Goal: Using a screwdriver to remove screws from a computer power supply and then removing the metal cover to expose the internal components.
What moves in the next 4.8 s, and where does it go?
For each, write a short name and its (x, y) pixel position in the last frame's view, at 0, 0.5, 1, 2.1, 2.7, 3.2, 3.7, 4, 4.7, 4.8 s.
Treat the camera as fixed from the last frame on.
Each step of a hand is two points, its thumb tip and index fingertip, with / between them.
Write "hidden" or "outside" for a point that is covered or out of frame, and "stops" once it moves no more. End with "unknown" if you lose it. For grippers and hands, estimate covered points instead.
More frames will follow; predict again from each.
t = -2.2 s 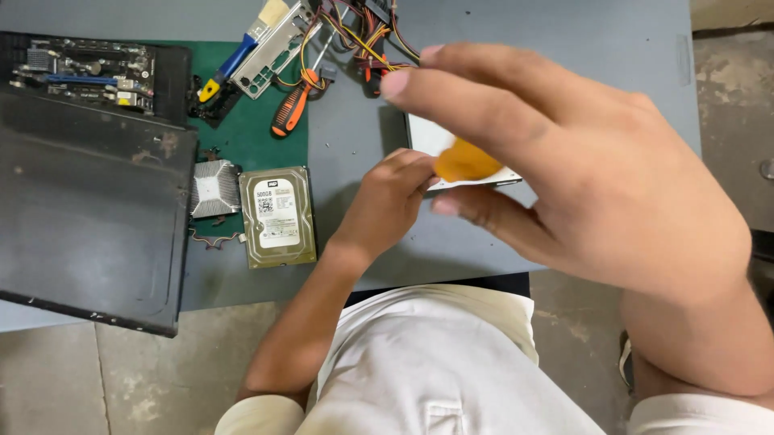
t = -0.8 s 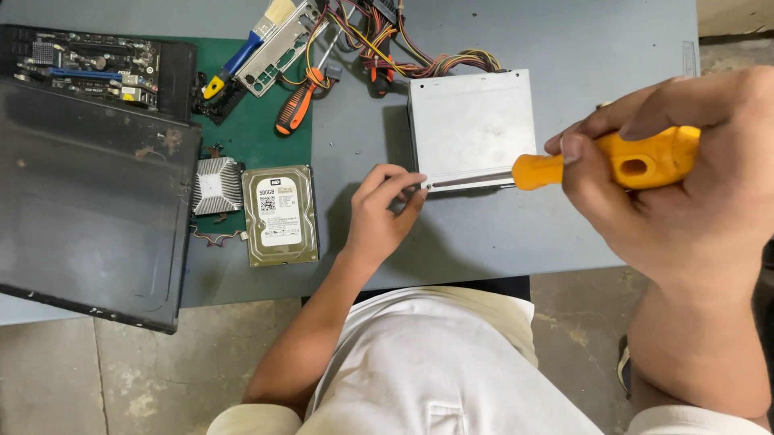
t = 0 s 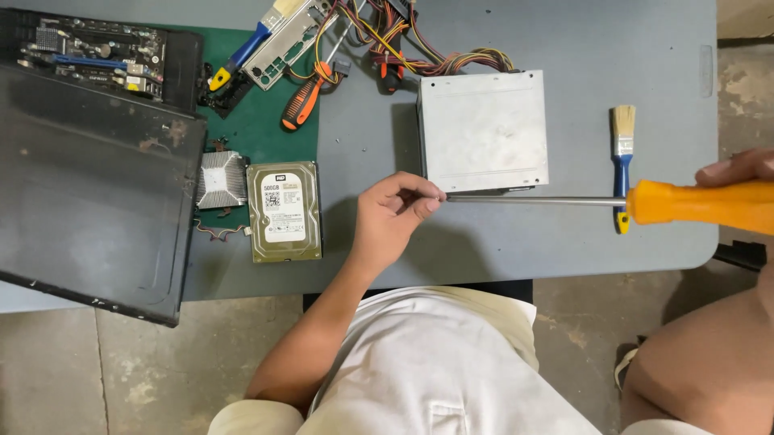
long yellow-handled screwdriver: (643, 203) (636, 209) (589, 211) (627, 213) (631, 208) (596, 208) (521, 157) (525, 166) (523, 188) (521, 194)
left hand: (440, 199)/(436, 194) (441, 213)/(434, 206) (443, 205)/(441, 198) (432, 197)/(430, 194) (431, 202)/(430, 199) (434, 200)/(437, 202) (432, 194)/(433, 187) (434, 190)/(443, 180) stops
right hand: (764, 181)/(734, 157) outside/(739, 169) (636, 217)/(698, 185) (764, 214)/(744, 192) (755, 196)/(751, 184) (584, 213)/(619, 180) (475, 169)/(467, 177) (476, 176)/(473, 180) (478, 191)/(482, 191) (476, 196)/(482, 191)

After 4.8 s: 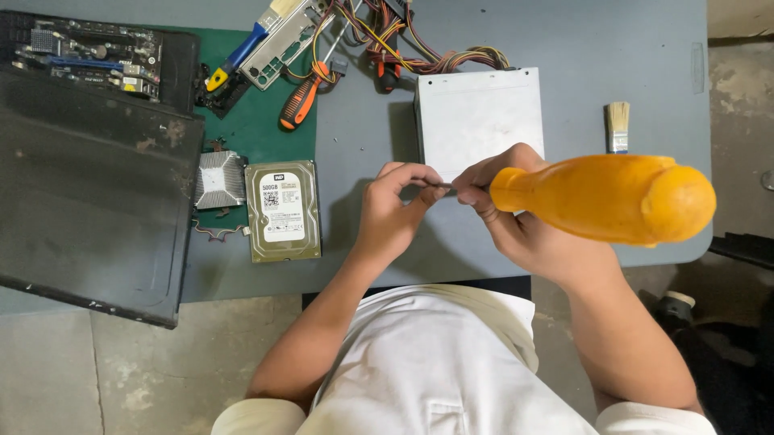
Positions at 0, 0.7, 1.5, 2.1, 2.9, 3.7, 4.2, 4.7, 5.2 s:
long yellow-handled screwdriver: (518, 190) (519, 188) (497, 159) (478, 160) (478, 161) (489, 159) (473, 134) (497, 122) (503, 139)
left hand: (441, 189)/(441, 183) (443, 194)/(444, 190) (428, 188)/(435, 183) (441, 197)/(438, 172) (454, 201)/(458, 146) (496, 190)/(518, 136) (478, 168)/(477, 160) (498, 145)/(492, 138) (500, 189)/(498, 115)
right hand: (473, 192)/(479, 187) (476, 189)/(481, 191) (465, 172)/(463, 171) (451, 172)/(462, 180) (499, 122)/(517, 91) (477, 171)/(576, 178) (607, 186)/(440, 152) (466, 148)/(559, 102) (462, 167)/(561, 122)

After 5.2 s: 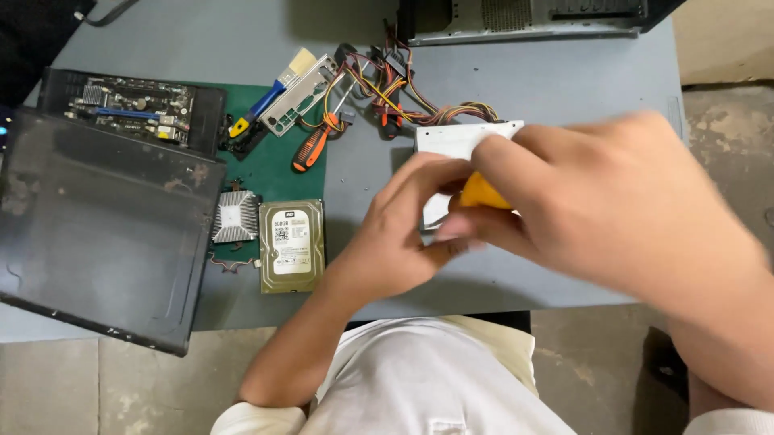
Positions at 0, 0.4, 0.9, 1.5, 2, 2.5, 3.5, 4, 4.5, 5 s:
long yellow-handled screwdriver: (478, 193) (464, 204) (483, 203) (550, 242) (580, 238) (617, 253) (650, 268) (647, 271) (643, 285) (630, 297)
small metal screw: hidden hidden hidden hidden hidden (382, 241) (419, 237) stops
left hand: (481, 233)/(476, 171) (471, 230)/(466, 194) (436, 221)/(456, 206) (358, 202)/(364, 199) (301, 212)/(301, 209) (373, 234)/(372, 230) (412, 233)/(407, 226) (415, 232)/(407, 225) stops
right hand: (444, 216)/(525, 181) (441, 229)/(473, 166) (482, 241)/(420, 209) (576, 253)/(617, 218) (626, 257)/(645, 217) (710, 285)/(685, 240) (733, 307)/(714, 249) (733, 310)/(714, 259) (719, 310)/(686, 271) (698, 332)/(680, 288)

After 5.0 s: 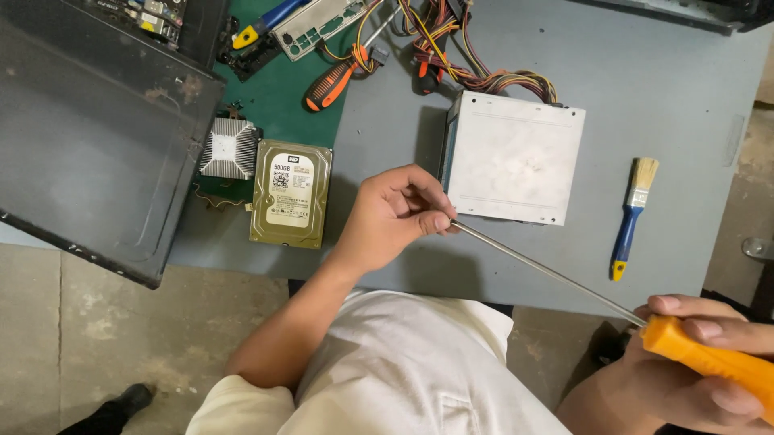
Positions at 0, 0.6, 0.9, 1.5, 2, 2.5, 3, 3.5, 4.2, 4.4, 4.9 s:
long yellow-handled screwdriver: (665, 336) (678, 181) (688, 131) (761, 147) (773, 161) (760, 155) (716, 85) (635, 67) (621, 68) (612, 66) (627, 65)
small metal screw: (453, 221) (485, 139) (487, 108) (505, 109) (510, 110) (508, 115) (501, 100) hidden hidden hidden hidden
left hand: (450, 219)/(443, 207) (475, 145)/(485, 136) (477, 113)/(486, 101) (506, 113)/(501, 102) (500, 113)/(504, 105) (503, 115)/(508, 110) (501, 101)/(505, 96) (480, 99)/(491, 91) (482, 112)/(493, 95) (483, 104)/(489, 97) (478, 106)/(480, 95)
right hand: (738, 395)/(721, 339) (688, 175)/(767, 155) (684, 129)/(758, 88) outside outside outside (721, 58)/(711, 68) (596, 65)/(603, 69) (572, 70)/(587, 61) (564, 67)/(580, 57) (580, 69)/(582, 71)

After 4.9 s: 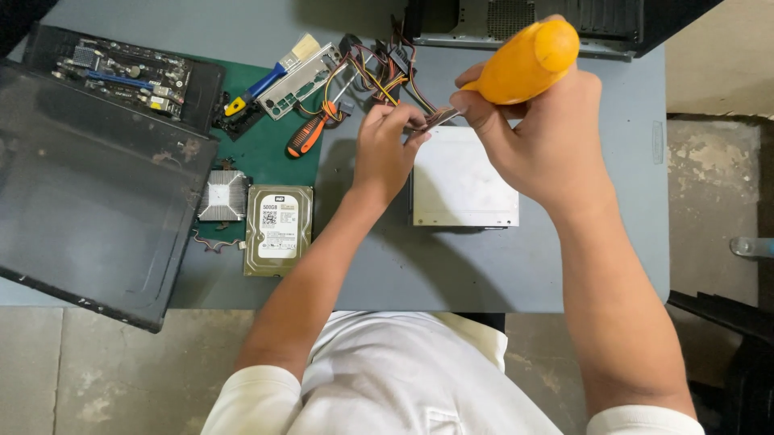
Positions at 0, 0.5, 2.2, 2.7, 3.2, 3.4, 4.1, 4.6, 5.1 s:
long yellow-handled screwdriver: (493, 85) (468, 56) hidden hidden (473, 42) (452, 77) (459, 68) (456, 61) (454, 115)
left hand: (423, 138)/(421, 128) (414, 134)/(425, 124) (438, 112)/(442, 85) (471, 80)/(454, 68) (467, 73)/(472, 31) (467, 90)/(462, 23) (470, 101)/(463, 60) (423, 135)/(431, 113) (409, 148)/(427, 144)
right hand: (462, 91)/(466, 94) (445, 68)/(474, 39) unknown

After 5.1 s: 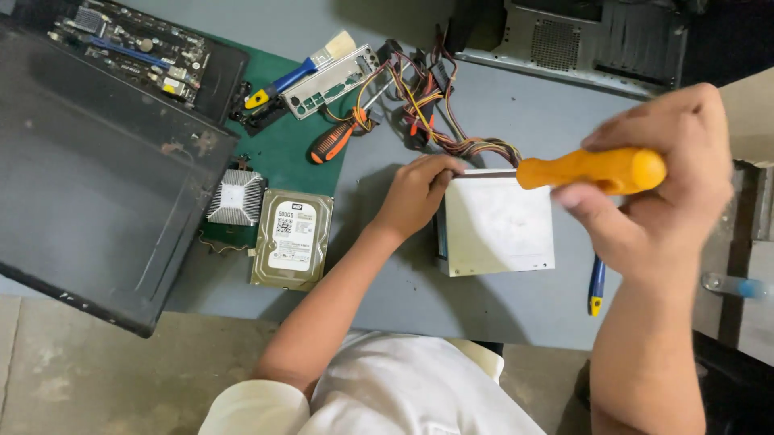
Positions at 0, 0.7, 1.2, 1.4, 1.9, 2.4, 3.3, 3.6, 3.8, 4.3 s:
long yellow-handled screwdriver: (537, 173) (567, 177) (541, 182) (537, 182) (558, 184) (653, 236) (599, 213) (593, 213) (570, 194) (553, 191)
silver power supply with cables: (497, 221) (491, 226) (494, 231) (494, 231) (494, 231) (507, 227) (515, 233) stops
left hand: (443, 171)/(462, 170) (431, 197)/(439, 189) (431, 197)/(438, 187) (432, 196)/(439, 188) (440, 199)/(440, 182) (430, 188)/(442, 190) (432, 196)/(443, 191) (433, 196)/(440, 191) stops
right hand: (569, 181)/(597, 134) (662, 154)/(680, 138) (613, 153)/(652, 144) (608, 150)/(646, 142) (635, 166)/(665, 158) (771, 234)/(722, 221) (715, 204)/(724, 196) (701, 203)/(715, 193) (648, 175)/(683, 171) (613, 165)/(654, 161)

